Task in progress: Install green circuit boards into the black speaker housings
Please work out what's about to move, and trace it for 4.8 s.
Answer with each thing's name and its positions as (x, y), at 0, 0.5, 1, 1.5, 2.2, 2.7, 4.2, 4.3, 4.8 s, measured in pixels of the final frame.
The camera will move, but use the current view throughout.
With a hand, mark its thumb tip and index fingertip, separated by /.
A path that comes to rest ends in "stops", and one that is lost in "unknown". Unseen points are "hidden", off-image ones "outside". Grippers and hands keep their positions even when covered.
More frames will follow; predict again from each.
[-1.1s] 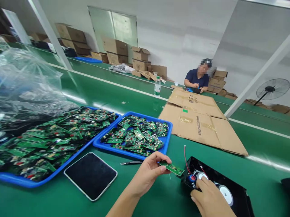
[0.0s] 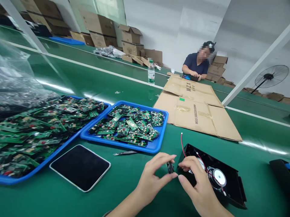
green circuit board: (170, 168) (176, 172) (177, 173) (176, 181) (164, 169) (169, 162) (173, 169) (173, 170) (177, 189)
left hand: (176, 175)/(177, 158) (177, 174)/(183, 161) (181, 183)/(183, 160) (180, 188)/(183, 162) (173, 162)/(172, 157) (171, 159)/(174, 148) (175, 171)/(182, 164) (175, 171)/(181, 164) (179, 197)/(180, 179)
right hand: (181, 176)/(178, 171) (179, 176)/(183, 185) (179, 174)/(182, 185) (185, 166)/(183, 167) (188, 166)/(185, 166) (185, 167)/(180, 173) (182, 170)/(178, 173) (181, 169)/(178, 173) (222, 172)/(216, 172)

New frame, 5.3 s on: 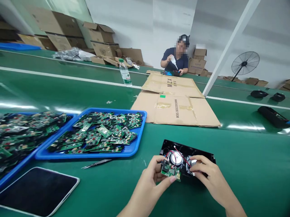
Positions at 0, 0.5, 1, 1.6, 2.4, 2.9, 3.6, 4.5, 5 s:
green circuit board: (170, 171) (174, 165) (174, 165) (178, 167) (174, 165) (174, 158) (178, 162) (178, 167) (177, 165)
left hand: (176, 175)/(169, 163) (176, 171)/(172, 160) (176, 170)/(172, 160) (176, 170)/(183, 162) (175, 168)/(177, 160) (173, 161)/(171, 151) (178, 164)/(178, 154) (178, 168)/(185, 164) (177, 167)/(179, 161)
right hand: (194, 169)/(190, 174) (188, 166)/(183, 169) (188, 166)/(183, 169) (185, 168)/(181, 164) (183, 168)/(182, 163) (193, 163)/(190, 161) (187, 167)/(183, 171) (187, 167)/(183, 163) (201, 162)/(199, 154)

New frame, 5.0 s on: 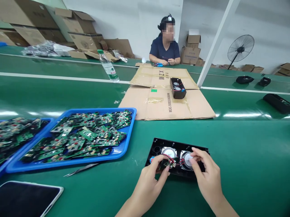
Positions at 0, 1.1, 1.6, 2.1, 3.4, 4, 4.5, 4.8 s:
black speaker housing: (179, 157) (187, 155) hidden hidden hidden hidden hidden hidden
green circuit board: (167, 164) (191, 161) hidden hidden hidden hidden hidden hidden
black speaker housing: (178, 88) (178, 88) (178, 88) (177, 89) (167, 133) (150, 176) stops
green circuit board: hidden hidden hidden hidden (96, 152) (79, 154) (85, 153) (93, 150)
green circuit board: hidden hidden hidden hidden hidden (96, 147) (98, 145) (106, 134)
right hand: (193, 159)/(191, 151) (196, 168)/(194, 151) unknown

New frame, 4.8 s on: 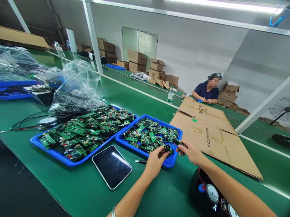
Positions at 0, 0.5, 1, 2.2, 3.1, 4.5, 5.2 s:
green circuit board: (167, 150) (169, 156) (165, 152) hidden (162, 151) (184, 179) (189, 181)
green circuit board: (179, 143) (181, 144) (196, 136) (175, 158) hidden hidden hidden
left hand: (170, 152)/(170, 153) (171, 151)/(168, 154) (167, 147)/(164, 151) (175, 161)/(176, 153) (162, 145)/(161, 145) (185, 179)/(188, 171) (189, 184)/(189, 175)
right hand: (177, 145)/(177, 150) (178, 145)/(177, 149) (193, 134)/(190, 136) (178, 159)/(175, 156) unknown

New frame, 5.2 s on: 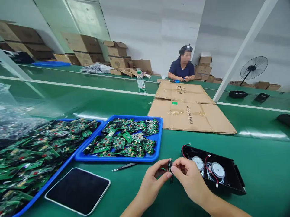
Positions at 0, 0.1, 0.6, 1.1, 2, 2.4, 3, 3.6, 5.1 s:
green circuit board: (170, 169) (171, 170) (170, 178) (169, 169) (163, 166) (164, 167) (163, 169) (164, 170) (198, 179)
left hand: (171, 172)/(171, 162) (173, 173)/(172, 165) (171, 174)/(173, 172) (169, 165)/(172, 157) (162, 160)/(168, 159) (163, 163)/(169, 158) (164, 162)/(168, 162) (166, 162)/(170, 163) (203, 184)/(197, 172)
right hand: (171, 166)/(173, 173) (172, 166)/(174, 174) (178, 163)/(180, 171) (181, 156)/(181, 151) (173, 167)/(174, 176) (175, 166)/(171, 167) (175, 169)/(171, 167) (177, 170)/(171, 167) (215, 178)/(212, 183)

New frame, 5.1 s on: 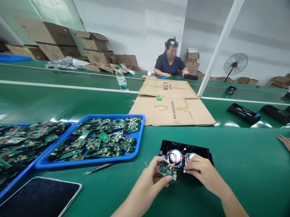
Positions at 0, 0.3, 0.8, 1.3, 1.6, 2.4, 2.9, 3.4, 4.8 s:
green circuit board: (168, 171) (174, 162) (176, 162) (174, 163) (175, 163) (172, 155) (174, 160) (175, 164) (176, 165)
left hand: (172, 175)/(169, 165) (179, 164)/(177, 156) (179, 167)/(178, 159) (176, 166)/(179, 159) (174, 166)/(180, 161) (172, 159)/(168, 151) (174, 163)/(175, 157) (176, 165)/(179, 159) (171, 156)/(168, 172)
right hand: (188, 168)/(185, 173) (186, 161)/(184, 166) (186, 162)/(183, 170) (184, 163)/(181, 169) (182, 164)/(179, 162) (185, 163)/(181, 165) (185, 162)/(181, 164) (184, 162)/(181, 166) (188, 180)/(184, 152)

